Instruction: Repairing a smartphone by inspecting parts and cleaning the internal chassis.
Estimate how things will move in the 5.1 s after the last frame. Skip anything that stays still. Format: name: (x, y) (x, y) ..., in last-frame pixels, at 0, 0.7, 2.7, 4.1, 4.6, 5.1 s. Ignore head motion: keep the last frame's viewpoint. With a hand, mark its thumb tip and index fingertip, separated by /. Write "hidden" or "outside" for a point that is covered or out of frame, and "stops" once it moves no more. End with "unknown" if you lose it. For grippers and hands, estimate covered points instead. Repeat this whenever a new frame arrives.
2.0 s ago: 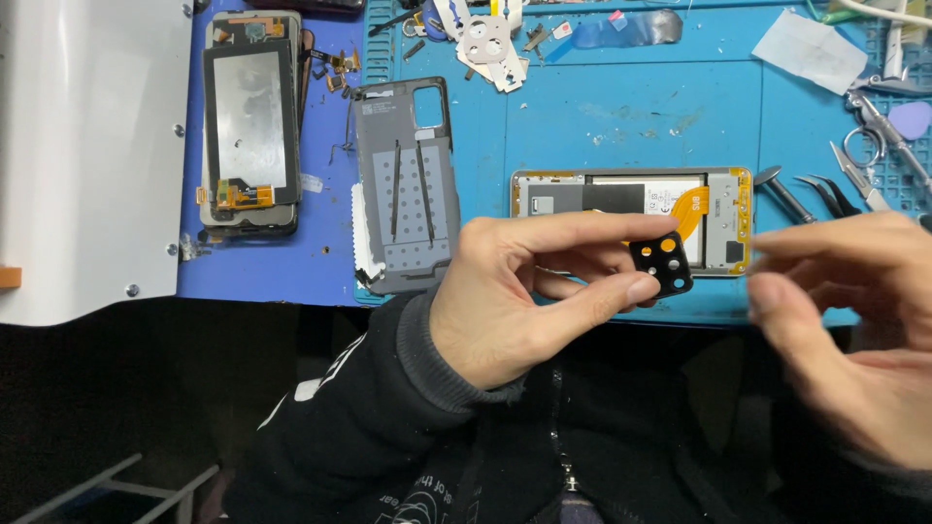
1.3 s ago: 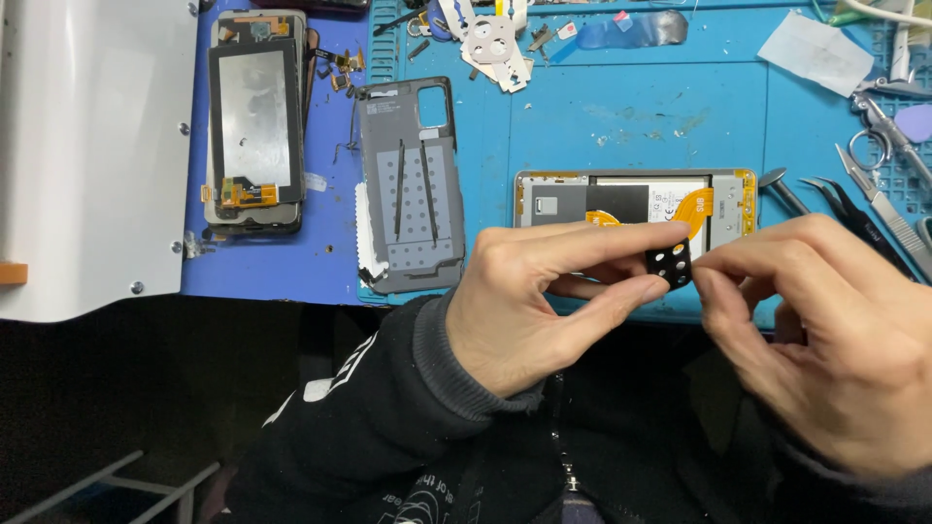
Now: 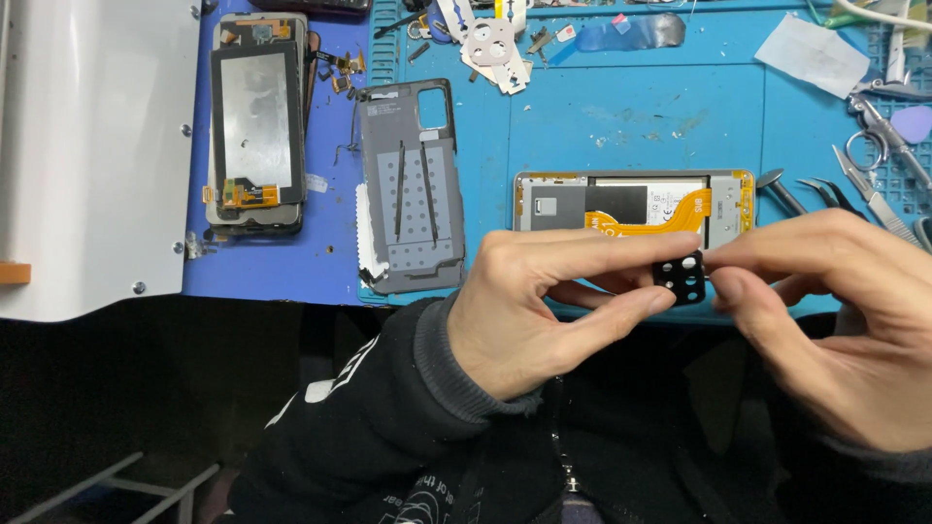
left hand: (654, 297)/(681, 239) (656, 298)/(679, 247) (661, 301)/(684, 232) (635, 294)/(662, 255) (635, 299)/(660, 259) (644, 295)/(668, 259)
right hand: (732, 272)/(730, 247) (701, 269)/(711, 254) (806, 278)/(797, 253) (763, 253)/(783, 254) unknown

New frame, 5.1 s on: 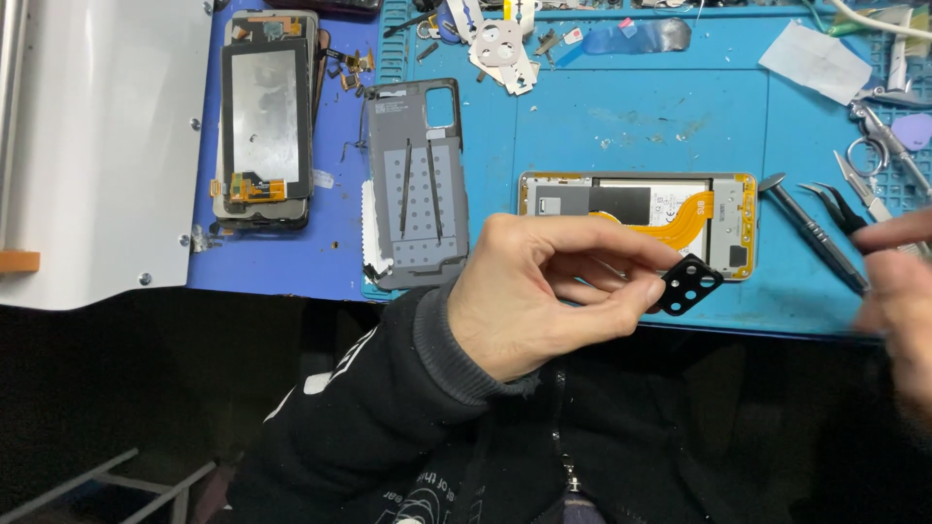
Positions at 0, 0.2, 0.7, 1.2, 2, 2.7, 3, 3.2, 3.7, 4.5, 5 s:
black camera lens cover: (689, 285) (691, 290) (675, 279) (672, 272) (675, 276) (676, 298) (675, 289) (661, 285) (592, 361) (551, 300) (577, 285)
left hand: (647, 293)/(672, 258) (655, 295)/(675, 263) (645, 284)/(660, 232) (638, 272)/(625, 156) (630, 274)/(609, 151) (641, 295)/(628, 185) (633, 288)/(609, 158) (622, 289)/(592, 162) (576, 368)/(577, 314) (528, 321)/(514, 277) (474, 325)/(475, 280)
right hand: (890, 282)/(874, 279) (748, 281)/(745, 248) (717, 253)/(719, 248) (710, 236)/(733, 237) (877, 238)/(885, 215) (718, 271)/(718, 271) (774, 247)/(789, 255) (754, 276)/(787, 222) (630, 357)/(636, 336) (583, 329)/(580, 274) (594, 302)/(592, 257)

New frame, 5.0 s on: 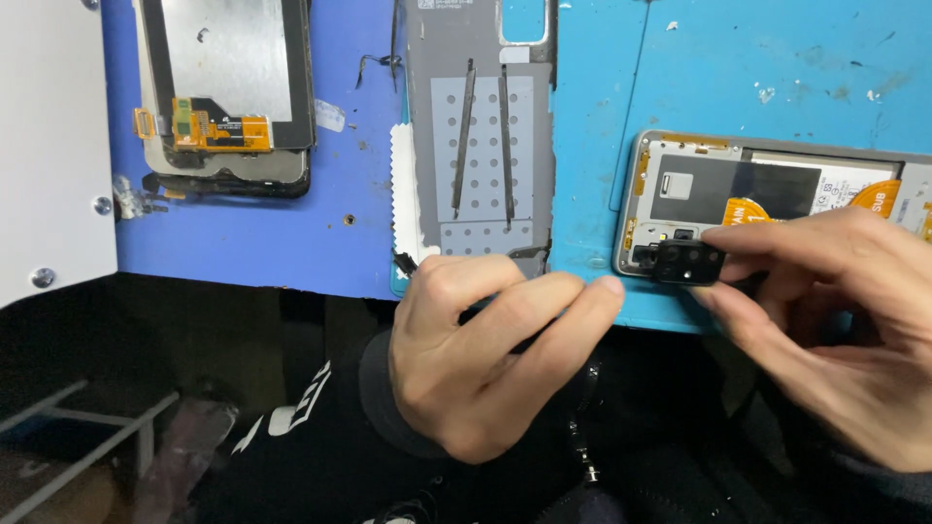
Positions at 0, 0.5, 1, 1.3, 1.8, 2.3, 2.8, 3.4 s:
black camera lens cover: (687, 263) (710, 281) (699, 308) (713, 300) (737, 287) (713, 311) (674, 336) (675, 342)
left hand: (581, 337)/(607, 281) (640, 303)/(671, 255) (651, 334)/(664, 307) (672, 317)/(719, 286) (694, 306)/(725, 273) (672, 322)/(692, 256) (654, 365)/(659, 301) (652, 367)/(660, 305)
right hand: (707, 288)/(724, 231) (736, 301)/(742, 245) (753, 294)/(771, 261) (715, 311)/(722, 267) (751, 277)/(776, 248) (707, 313)/(752, 253) (683, 340)/(694, 293) (680, 349)/(699, 300)

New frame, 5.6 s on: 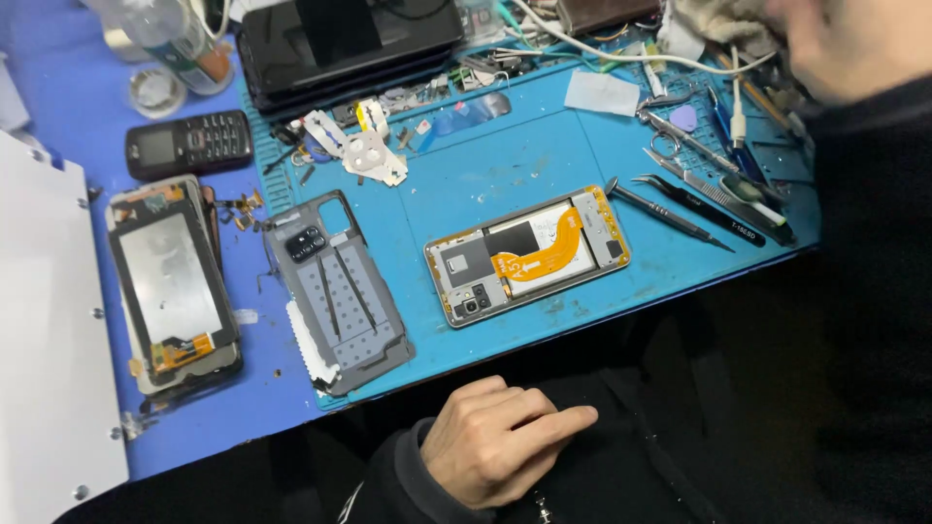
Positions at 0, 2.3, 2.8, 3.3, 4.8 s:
grey cleaning cloth: (728, 20) hidden (383, 509) outside outside
left hand: (555, 446)/(589, 411) (566, 484)/(563, 397) outside/(381, 521) outside outside

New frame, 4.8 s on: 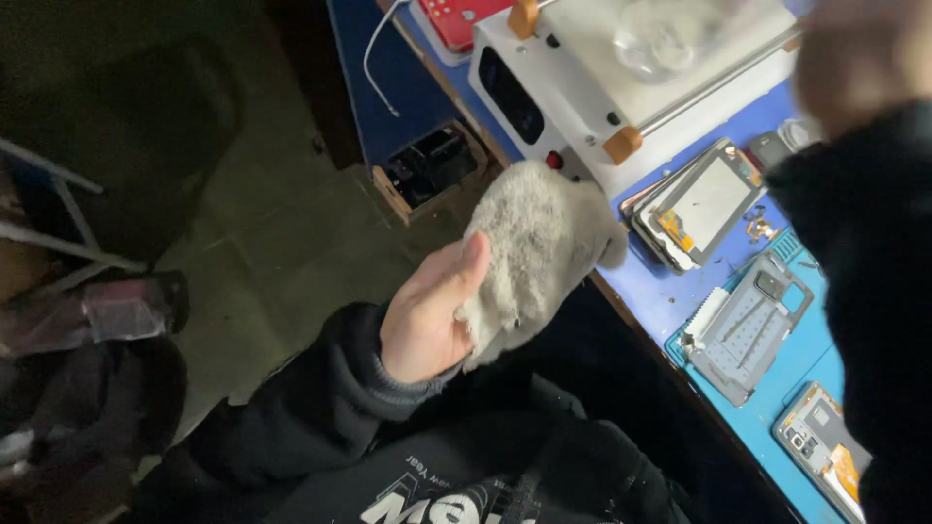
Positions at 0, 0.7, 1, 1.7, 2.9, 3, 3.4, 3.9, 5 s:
grey cleaning cloth: (536, 255) (782, 419) outside outside outside outside outside outside outside
left hand: (475, 236)/(541, 233) (764, 380)/(809, 404) outside outside outside outside outside outside (884, 501)/(892, 505)
right hand: (869, 124)/(815, 135) (860, 402)/(782, 376) outside/(834, 506) outside outside outside outside outside outside

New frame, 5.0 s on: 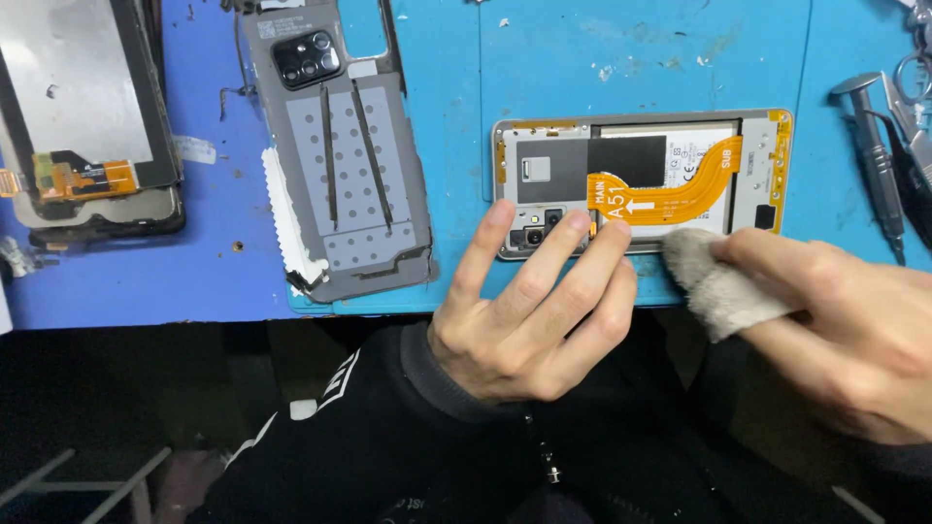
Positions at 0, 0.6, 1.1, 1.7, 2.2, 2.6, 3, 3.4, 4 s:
grey cleaning cloth: (721, 284) (707, 285) (719, 279) (655, 287) (598, 293) (598, 289) (655, 290) (655, 287) (616, 281)
left hand: (603, 276)/(616, 270) (591, 290)/(616, 280) (590, 299)/(614, 283) (486, 285)/(494, 309) (472, 306)/(478, 309) (469, 302)/(473, 315) (474, 309)/(476, 312) (485, 304)/(477, 318) (479, 304)/(475, 321)
right hand: (786, 337)/(718, 273) (757, 341)/(702, 286) (775, 314)/(716, 264) (712, 330)/(651, 273) (670, 337)/(594, 277) (655, 347)/(588, 289) (688, 323)/(615, 269) (713, 322)/(625, 260) (707, 315)/(608, 262)

